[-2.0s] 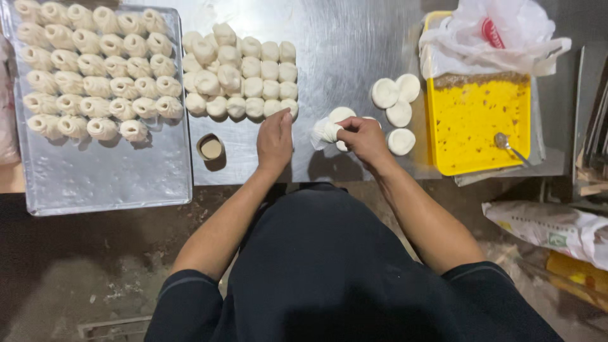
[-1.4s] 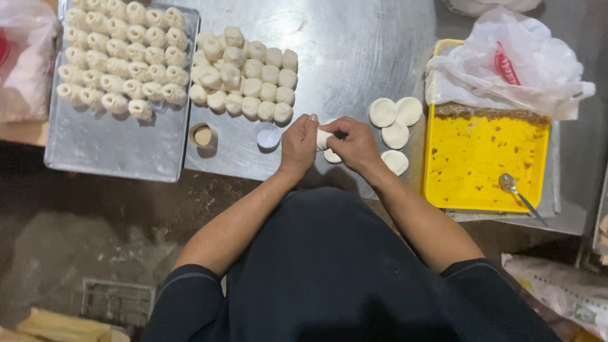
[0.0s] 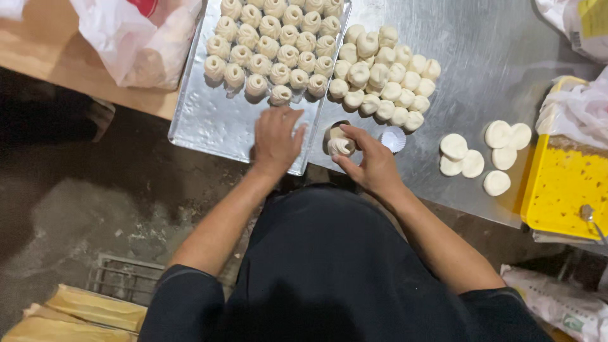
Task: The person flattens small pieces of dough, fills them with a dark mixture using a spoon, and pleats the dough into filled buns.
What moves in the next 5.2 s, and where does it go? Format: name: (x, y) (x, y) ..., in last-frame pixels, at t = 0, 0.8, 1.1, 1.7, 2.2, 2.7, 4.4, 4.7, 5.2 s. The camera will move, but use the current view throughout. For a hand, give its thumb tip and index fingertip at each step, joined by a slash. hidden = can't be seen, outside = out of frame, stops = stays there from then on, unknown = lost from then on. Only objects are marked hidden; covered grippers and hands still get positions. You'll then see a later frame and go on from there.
pleated bun in paper liner: (340, 144) (282, 94) (289, 94) (315, 110) stops
dough piece: (454, 146) (454, 146) (454, 146) (426, 156) (439, 165) hidden hidden hidden hidden
white plastic bag with red logo: (578, 114) (578, 114) (578, 114) (578, 114) (578, 114) (578, 114) (553, 159) (535, 147) (547, 147)
left hand: (306, 127)/(302, 109) (280, 103)/(279, 89) (278, 110)/(275, 92) (330, 163)/(333, 149) (394, 180)/(393, 163) (420, 182)/(423, 164) (572, 143)/(576, 129) (542, 138)/(556, 120) unknown
right hand: (332, 157)/(340, 131) (292, 103)/(293, 99) (295, 119)/(292, 91) (424, 157)/(426, 148) (422, 165)/(425, 156) (470, 218)/(476, 209) (523, 279)/(523, 277) (519, 273)/(521, 274) (518, 273)/(521, 274)

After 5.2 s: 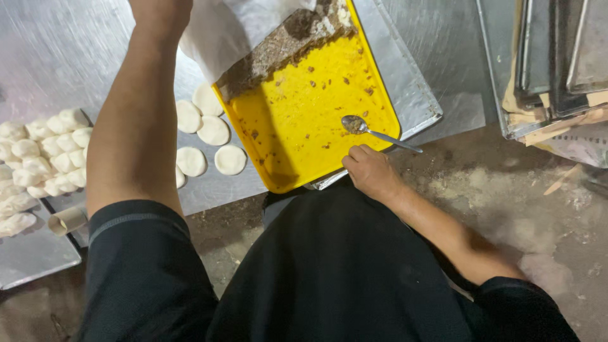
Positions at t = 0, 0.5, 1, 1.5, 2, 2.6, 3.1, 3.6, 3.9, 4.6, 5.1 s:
dough piece: hidden (147, 169) (156, 154) (158, 195) (162, 194) (205, 197) (203, 206) (191, 218) (188, 226) (188, 229) (200, 186)
white plastic bag with red logo: (254, 8) outside stops
right hand: (349, 168)/(351, 167) (324, 170)/(328, 160) (227, 199)/(229, 190) (185, 190)/(184, 175) (189, 205)/(179, 189) (231, 196)/(224, 165) (232, 191)/(228, 177) (230, 193)/(230, 187) (224, 197)/(222, 189) (220, 201)/(212, 178) (309, 153)/(311, 134)

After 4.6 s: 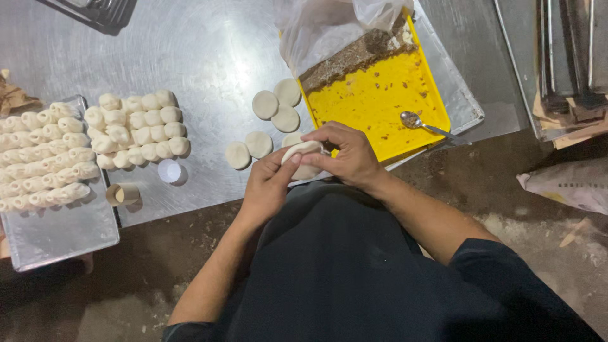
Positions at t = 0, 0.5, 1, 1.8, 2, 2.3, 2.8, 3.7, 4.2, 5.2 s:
dough piece: (304, 157) (281, 154) (238, 165) (192, 180) stops
metal spoon: (428, 128) (428, 128) (411, 128) (290, 75) (285, 77) (284, 75) (291, 74) (311, 66) (311, 63) (311, 57)
left hand: (298, 160)/(309, 147) (276, 167)/(281, 148) (243, 170)/(238, 158) (224, 197)/(216, 189) (257, 177)/(254, 169) (302, 142)/(293, 135) (298, 147)/(295, 140) (295, 150)/(290, 144) (322, 138)/(317, 140) (290, 147)/(292, 142)
right hand: (307, 159)/(306, 136) (364, 144)/(367, 128) (420, 132)/(424, 130) (305, 79)/(292, 75) (299, 81)/(295, 76) (296, 80)/(296, 77) (308, 78)/(302, 73) (326, 70)/(327, 66) (333, 56)/(333, 53) (329, 62)/(331, 57)

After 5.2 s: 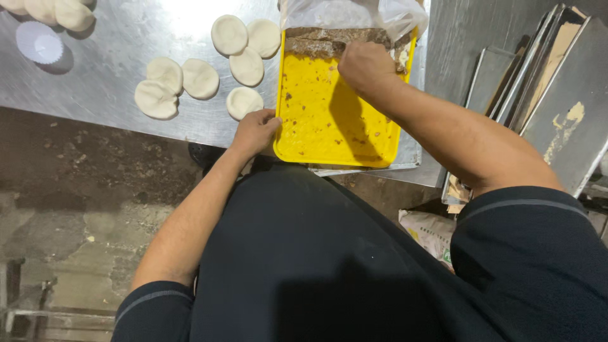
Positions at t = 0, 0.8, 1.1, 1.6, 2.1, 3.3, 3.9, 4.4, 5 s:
dough piece: (156, 100) (156, 100) (156, 100) (156, 100) (156, 100) (156, 100) (156, 100) (197, 104) (174, 110)
metal spoon: (342, 46) (358, 52) (377, 49) (374, 53) (398, 51) (409, 67) (407, 63) (392, 138) (328, 74)
left hand: (277, 120)/(278, 115) (282, 125)/(283, 121) (282, 126)/(283, 123) (283, 125)/(285, 122) (282, 124)/(284, 121) (280, 129)/(281, 125) (278, 124)/(279, 121) (184, 106)/(168, 104) (184, 120)/(191, 114)
right hand: (356, 62)/(358, 57) (367, 61)/(370, 58) (399, 53)/(381, 47) (385, 64)/(385, 58) (414, 61)/(407, 54) (430, 74)/(416, 70) (428, 74)/(419, 68) (389, 153)/(392, 144) (332, 91)/(331, 74)

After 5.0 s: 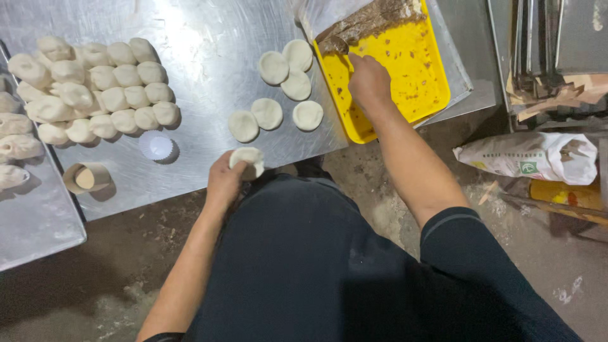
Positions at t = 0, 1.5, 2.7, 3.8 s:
dough piece: (247, 162) (290, 114) (316, 142) (307, 171)
metal spoon: (348, 54) (363, 63) (417, 115) (437, 184)
left hand: (247, 161)/(248, 153) (285, 108)/(288, 102) (307, 145)/(314, 125) (305, 174)/(306, 146)
right hand: (360, 69)/(352, 53) (357, 76)/(347, 65) (415, 130)/(415, 117) (330, 180)/(332, 166)

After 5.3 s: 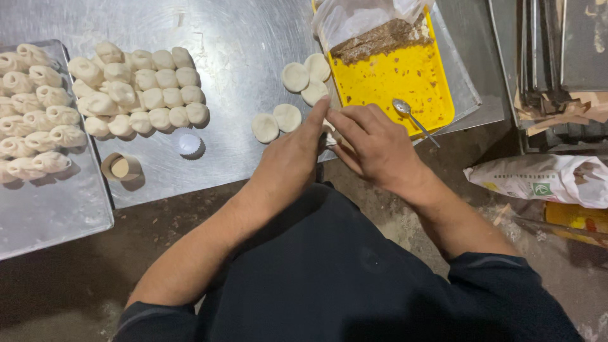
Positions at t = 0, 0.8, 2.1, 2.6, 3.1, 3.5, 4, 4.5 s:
dough piece: (328, 136) (320, 126) (317, 111) (303, 134) (336, 118) (357, 116) (329, 128) (266, 149)
left hand: (318, 146)/(322, 98) (316, 132)/(309, 90) (298, 119)/(292, 94) (284, 126)/(294, 121) (322, 110)/(325, 97) (347, 103)/(346, 100) (320, 119)/(313, 107) (262, 146)/(253, 128)
right hand: (335, 146)/(332, 122) (330, 136)/(328, 123) (329, 117)/(328, 104) (316, 140)/(309, 125) (349, 124)/(344, 111) (369, 116)/(364, 100) (344, 124)/(333, 107) (284, 145)/(268, 126)

